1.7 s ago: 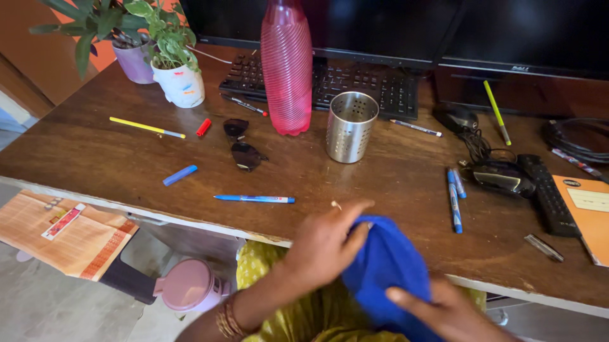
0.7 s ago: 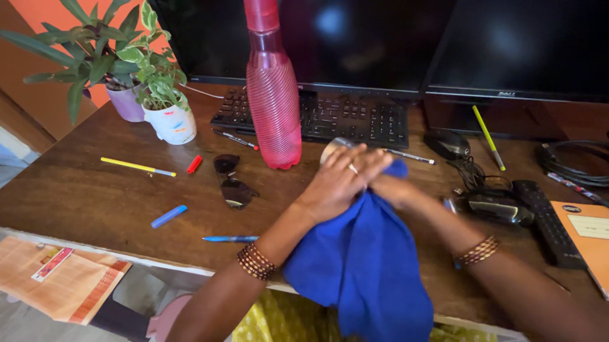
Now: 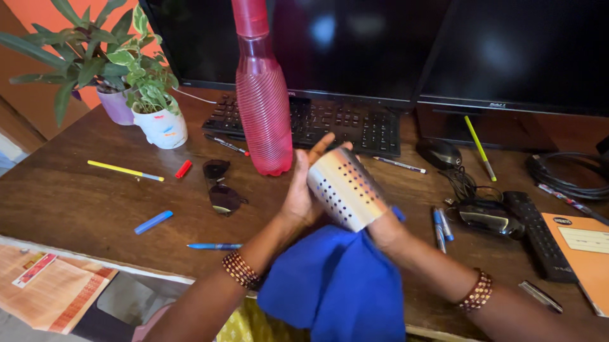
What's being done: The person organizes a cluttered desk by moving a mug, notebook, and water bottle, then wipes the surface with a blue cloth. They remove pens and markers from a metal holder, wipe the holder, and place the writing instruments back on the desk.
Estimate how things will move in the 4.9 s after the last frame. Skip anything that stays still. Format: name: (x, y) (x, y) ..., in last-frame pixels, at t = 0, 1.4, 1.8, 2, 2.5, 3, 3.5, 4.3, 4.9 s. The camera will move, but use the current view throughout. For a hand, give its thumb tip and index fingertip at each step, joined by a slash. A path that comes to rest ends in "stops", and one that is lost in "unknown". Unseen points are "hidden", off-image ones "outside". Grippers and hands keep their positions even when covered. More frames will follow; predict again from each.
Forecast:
blue cloth: (338, 283) (361, 286) (360, 288) (360, 288) (361, 280) (359, 274) (373, 279) stops
perforated metal pen holder: (346, 189) (367, 197) (362, 199) (363, 199) (375, 192) (374, 183) (397, 173) (388, 185) (396, 176)
blue and white ballpoint pen: (219, 246) (219, 246) (223, 224) (222, 223) (215, 229) stops
left hand: (299, 152)/(333, 136) (277, 218)/(279, 188) (229, 231)/(230, 220) (230, 227)/(228, 214) (324, 147)/(353, 147) (346, 138)/(377, 148) (360, 148)/(367, 133) (376, 156)/(377, 156) (366, 160)/(371, 138)
right hand: (354, 188)/(343, 172) (372, 186)/(363, 175) (360, 202)/(357, 181) (361, 201)/(358, 182) (373, 175)/(364, 163) (370, 188)/(365, 172) (396, 161)/(390, 148) (370, 184)/(369, 175) (391, 165)/(382, 157)

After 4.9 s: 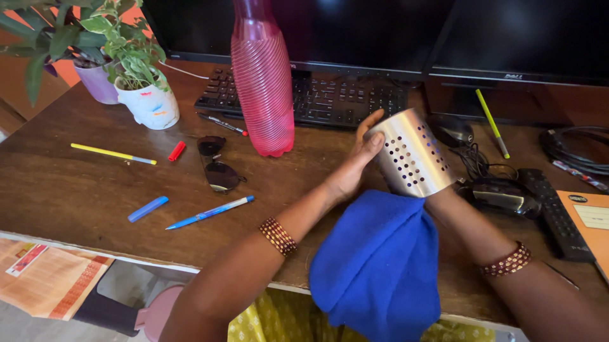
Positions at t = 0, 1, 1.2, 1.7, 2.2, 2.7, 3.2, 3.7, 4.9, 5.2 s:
blue cloth: (379, 264) (381, 264) (384, 266) (385, 273) (381, 259) (402, 257) (393, 248) (393, 243) (391, 244) (379, 254)
perforated metal pen holder: (411, 154) (412, 151) (416, 149) (411, 157) (363, 115) (359, 120) (364, 147) (364, 146) (351, 151) (351, 138)
left hand: (376, 136)/(380, 112) (379, 129)/(381, 121) (377, 130)/(377, 120) (387, 135)/(404, 135) (337, 98)/(348, 93) (381, 130)/(347, 87) (374, 178)/(373, 120) (378, 158)/(369, 122) (334, 120)/(311, 134) (347, 126)/(351, 128)
right hand: (398, 142)/(389, 133) (405, 140)/(398, 130) (411, 137)/(403, 127) (385, 158)/(384, 144) (368, 164)/(366, 152) (395, 173)/(388, 174) (390, 154)/(390, 142) (407, 143)/(399, 139) (420, 130)/(409, 105) (368, 161)/(362, 132)

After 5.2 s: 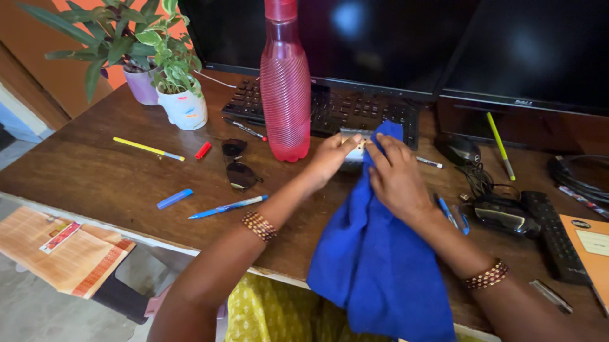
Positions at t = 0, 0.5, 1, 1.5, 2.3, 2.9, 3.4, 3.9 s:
blue cloth: (381, 256) (382, 250) (393, 253) (386, 254) (385, 257) (388, 256) (395, 255) (387, 262)
perforated metal pen holder: (362, 148) (377, 154) (378, 158) (383, 154) (380, 152) (375, 158) (375, 159) (381, 156)
left hand: (358, 137)/(363, 139) (379, 183)/(385, 161) (382, 188)/(375, 182) (375, 192)/(379, 182) (374, 186)/(377, 175) (379, 190)/(378, 184) (378, 190)/(369, 188) (377, 189)/(381, 172)
right hand: (376, 170)/(371, 142) (390, 171)/(372, 144) (414, 161)/(398, 132) (385, 170)/(369, 148) (380, 177)/(362, 154) (388, 172)/(373, 149) (409, 159)/(398, 134) (377, 181)/(361, 157)

